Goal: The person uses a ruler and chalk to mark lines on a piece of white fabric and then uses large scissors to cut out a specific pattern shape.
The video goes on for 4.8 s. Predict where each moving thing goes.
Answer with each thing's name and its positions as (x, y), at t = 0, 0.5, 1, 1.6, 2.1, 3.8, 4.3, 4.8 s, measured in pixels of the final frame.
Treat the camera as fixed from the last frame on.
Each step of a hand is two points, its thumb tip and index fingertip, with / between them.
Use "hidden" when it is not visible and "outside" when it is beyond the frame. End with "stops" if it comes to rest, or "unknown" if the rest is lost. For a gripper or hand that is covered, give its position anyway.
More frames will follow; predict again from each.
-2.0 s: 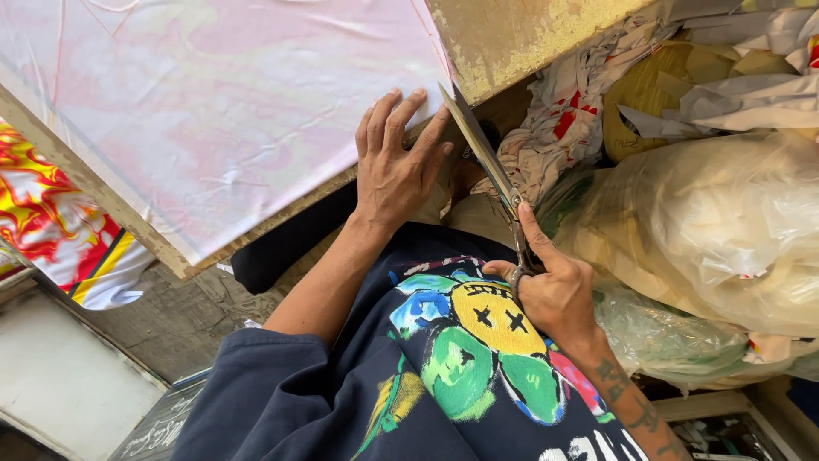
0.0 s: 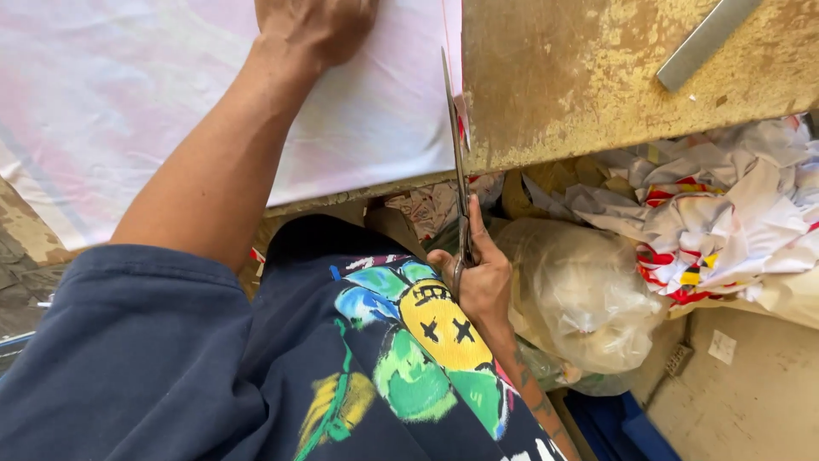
large metal scissors: (461, 192) (458, 195) (494, 224) (474, 245) (461, 242) (457, 164) (456, 168) (449, 120)
white fabric panel with red markings: hidden hidden (193, 71) (196, 79) (189, 78) hidden (202, 61) (187, 41)
right hand: (428, 259)/(477, 204) (425, 266)/(477, 206) (452, 290)/(509, 241) (463, 307)/(484, 250) (467, 299)/(474, 247) (432, 235)/(474, 176) (434, 230)/(472, 175) (418, 204)/(467, 137)

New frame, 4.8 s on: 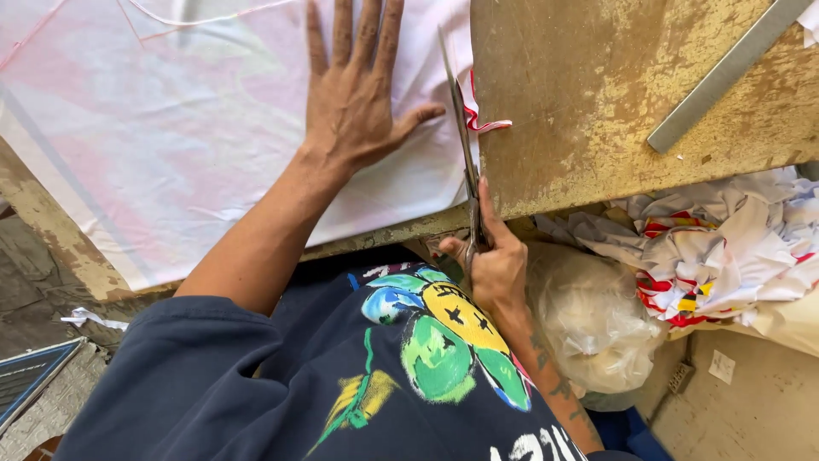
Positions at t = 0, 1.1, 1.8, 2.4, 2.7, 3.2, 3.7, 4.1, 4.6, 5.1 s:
large metal scissors: (470, 169) (482, 216) (496, 195) (498, 208) (532, 224) (537, 210) (515, 198) (512, 196) (506, 198) (518, 207)
white fabric panel with red markings: (243, 109) (238, 78) (226, 81) (224, 78) (224, 85) (245, 101) (233, 101) (234, 106) (234, 103) (240, 109)
left hand: (451, 106)/outside (452, 99)/outside (456, 94)/outside (452, 52)/outside (480, 102)/(470, 13) (477, 89)/(449, 83) (455, 72)/(443, 84) (461, 73)/(447, 89) (457, 72)/(452, 79) (449, 77)/(448, 85)
right hand: (441, 242)/(486, 184) (468, 290)/(498, 227) (485, 266)/(505, 200) (482, 275)/(517, 214) (500, 287)/(547, 232) (528, 272)/(549, 213) (514, 255)/(525, 199) (513, 257)/(523, 199) (507, 257)/(517, 200) (519, 264)/(527, 210)

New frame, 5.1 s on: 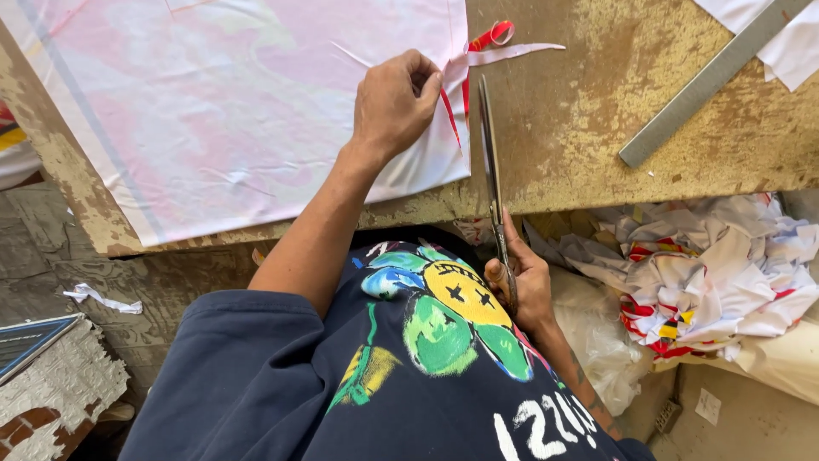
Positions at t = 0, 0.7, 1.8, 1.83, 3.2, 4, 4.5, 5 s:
large metal scissors: (495, 207) (464, 144) (465, 131) (465, 130) (646, 84) (626, 99) stops
white fabric panel with red markings: (250, 90) (238, 73) (238, 73) (238, 73) hidden (328, 87) (293, 57) (276, 55)
left hand: (438, 80)/(437, 87) (419, 39)/outside outside outside unknown
right hand: (490, 258)/(505, 212) (437, 205)/(479, 155) (442, 195)/(481, 144) (443, 195)/(480, 142) (591, 140)/(652, 89) (433, 134)/(473, 52) (394, 69)/outside (477, 149)/(532, 127)

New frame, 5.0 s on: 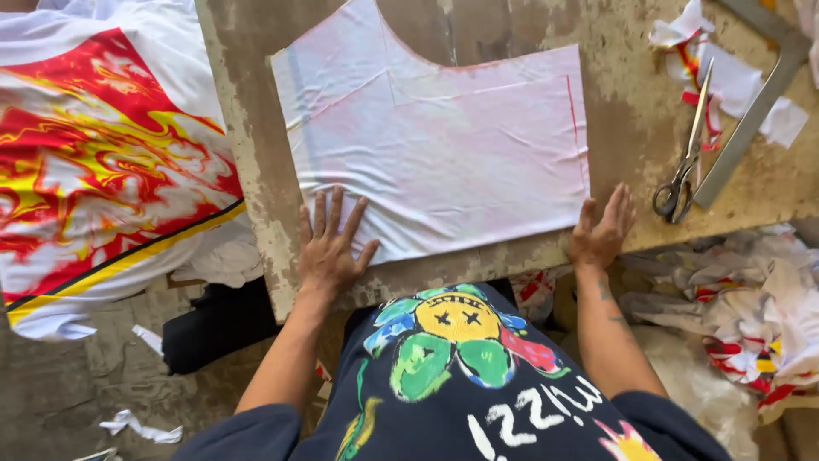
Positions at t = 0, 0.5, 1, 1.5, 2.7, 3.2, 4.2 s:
white fabric panel with red markings: (435, 154) (439, 160) (436, 160) (448, 159) (446, 156) (453, 155) (431, 163)
left hand: (379, 244)/(366, 200) (379, 246)/(358, 198) (318, 148)/(303, 130) (326, 117)/(320, 117) (365, 95)/(355, 82) (390, 110)/(380, 82) (404, 261)/(376, 220)
right hand: (586, 203)/(621, 185) (573, 198)/(613, 185) (575, 199)/(613, 186) (570, 200)/(610, 187) (573, 197)/(610, 184) (531, 157)/(571, 126) (672, 183)/(683, 170)

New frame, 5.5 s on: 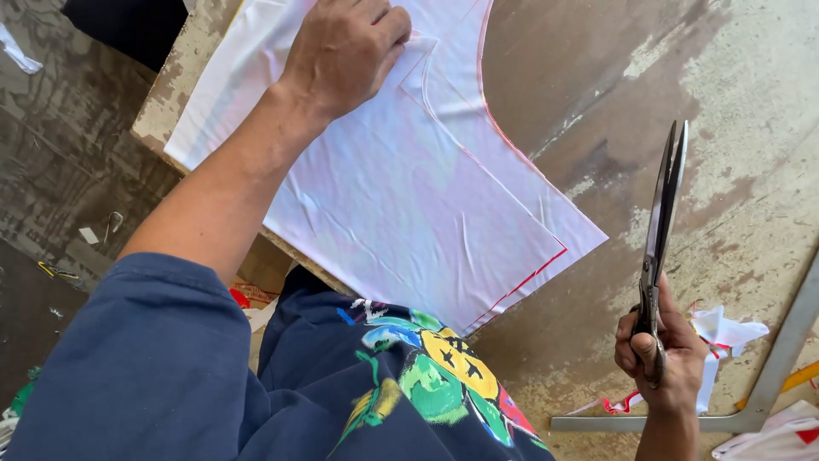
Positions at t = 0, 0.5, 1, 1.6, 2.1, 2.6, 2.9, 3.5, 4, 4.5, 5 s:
large metal scissors: (651, 271) (601, 272) (607, 230) (544, 208) (538, 206) (523, 204) (510, 205) (488, 192) (469, 184) (457, 163) (484, 193)
white fabric panel with red markings: (384, 179) (389, 181) (387, 176) (384, 170) (382, 163) (378, 151) (384, 146) (391, 134) (397, 124) (389, 119) (387, 129)
left hand: (391, 37)/(391, 38) (402, 38)/(419, 25) unknown
right hand: (640, 338)/(660, 277) (602, 345)/(613, 277) (627, 301)/(624, 234) (541, 279)/(566, 220) (525, 281)/(555, 222) (501, 280)/(541, 221) (481, 280)/(527, 224) (448, 263)/(500, 216) (421, 246)/(478, 207) (409, 227)/(463, 187) (433, 259)/(495, 213)

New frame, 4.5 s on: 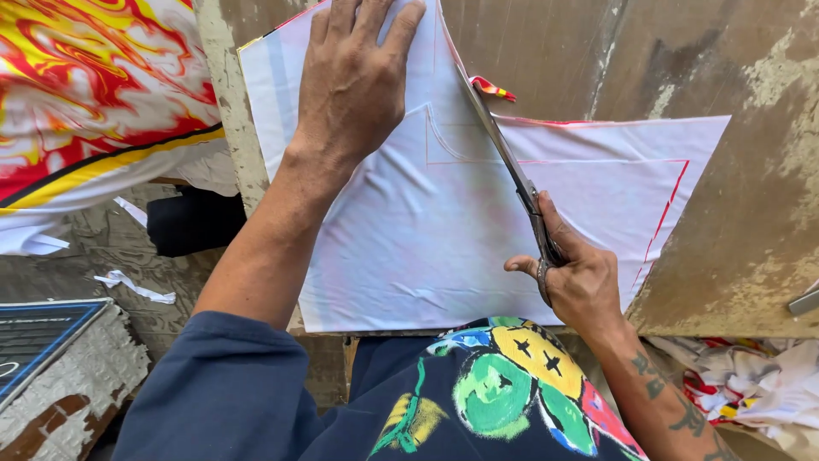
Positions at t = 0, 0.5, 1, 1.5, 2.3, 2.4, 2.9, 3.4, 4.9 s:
large metal scissors: (527, 192) (575, 200) (526, 191) (513, 187) (488, 180) (483, 174) (473, 163) (744, 251) (736, 227)
white fabric panel with red markings: (448, 211) (451, 217) (449, 211) (451, 210) (454, 204) (452, 201) (450, 205) (457, 215) (470, 139)
left hand: (378, 46)/(415, 1) (408, 45)/outside (407, 44)/outside (408, 35)/outside (417, 44)/outside (417, 44)/outside (419, 46)/outside (455, 80)/(449, 1) (423, 148)/(403, 142)
right hand: (521, 262)/(545, 199) (565, 276)/(593, 199) (512, 264)/(548, 199) (491, 259)/(533, 195) (453, 254)/(506, 187) (449, 249)/(502, 183) (447, 234)/(491, 172) (699, 264)/(757, 238) outside

